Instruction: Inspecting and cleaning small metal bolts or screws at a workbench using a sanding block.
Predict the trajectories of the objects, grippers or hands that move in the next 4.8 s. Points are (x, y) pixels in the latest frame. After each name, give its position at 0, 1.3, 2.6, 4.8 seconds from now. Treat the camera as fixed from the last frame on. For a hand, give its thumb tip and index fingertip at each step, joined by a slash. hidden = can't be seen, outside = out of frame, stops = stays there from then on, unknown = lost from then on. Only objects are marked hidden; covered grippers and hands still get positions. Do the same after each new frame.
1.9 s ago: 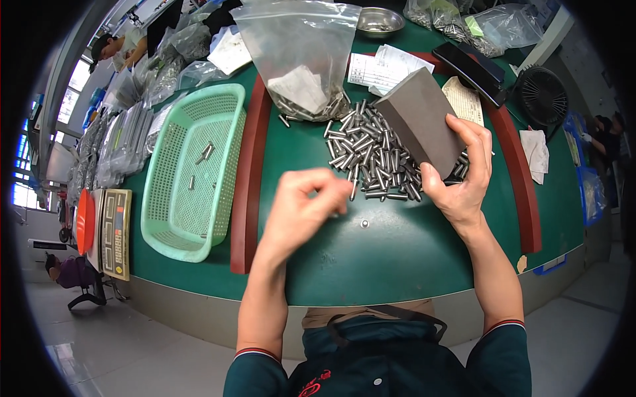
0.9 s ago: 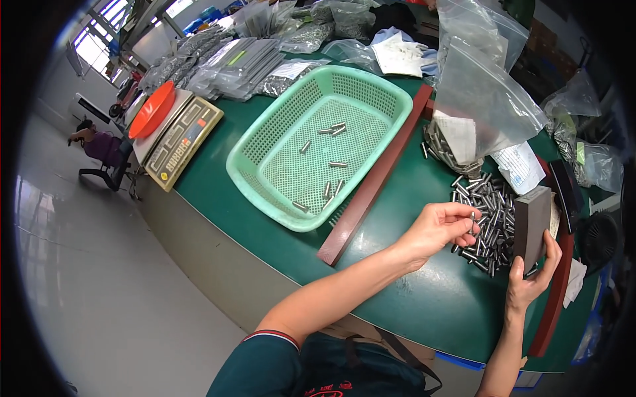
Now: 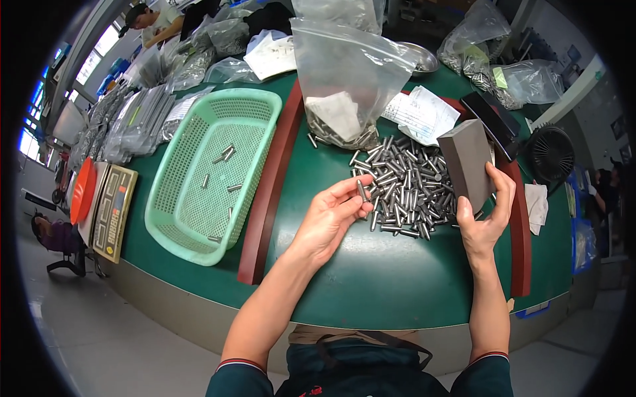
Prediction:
small metal bolt: (362, 192) (375, 193) (367, 196) (356, 193)
left hand: (361, 198)/(367, 180) (374, 195)/(382, 184) (360, 193)/(368, 181) (339, 183)/(351, 182)

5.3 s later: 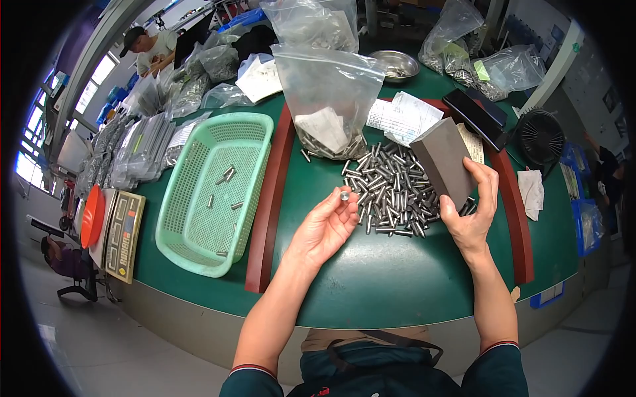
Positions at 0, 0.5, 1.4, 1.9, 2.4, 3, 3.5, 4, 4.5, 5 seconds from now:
gray sanding block: (444, 161) (444, 162) (440, 162) (434, 167) (428, 173) (405, 197) (413, 180) (381, 216) (365, 238) (399, 198)
small metal bolt: (345, 197) (351, 197) (353, 201) (362, 202) (365, 202) (370, 220) (376, 223) hidden hidden hidden
left hand: (330, 190)/(341, 188) (342, 193)/(346, 187) (348, 194)/(363, 195) (363, 208)/(369, 196) (364, 209)/(372, 195) (364, 222)/(372, 212) (364, 225)/(371, 219) (361, 227)/(364, 221) (359, 230)/(360, 222) (367, 218)/(366, 209)

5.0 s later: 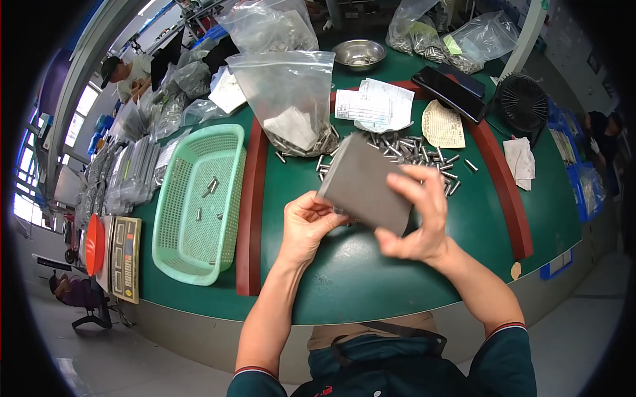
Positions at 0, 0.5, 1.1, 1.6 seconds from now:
gray sanding block: (368, 185) (358, 180) (399, 154) (365, 172)
small metal bolt: hidden (350, 220) (334, 209) (354, 229)
left hand: (341, 210)/(339, 201) (341, 221)/(341, 216) (339, 208)/(329, 205) (353, 233)/(355, 220)
right hand: (377, 229)/(389, 178) (369, 221)/(379, 172) (400, 196)/(417, 150) (377, 211)/(385, 164)

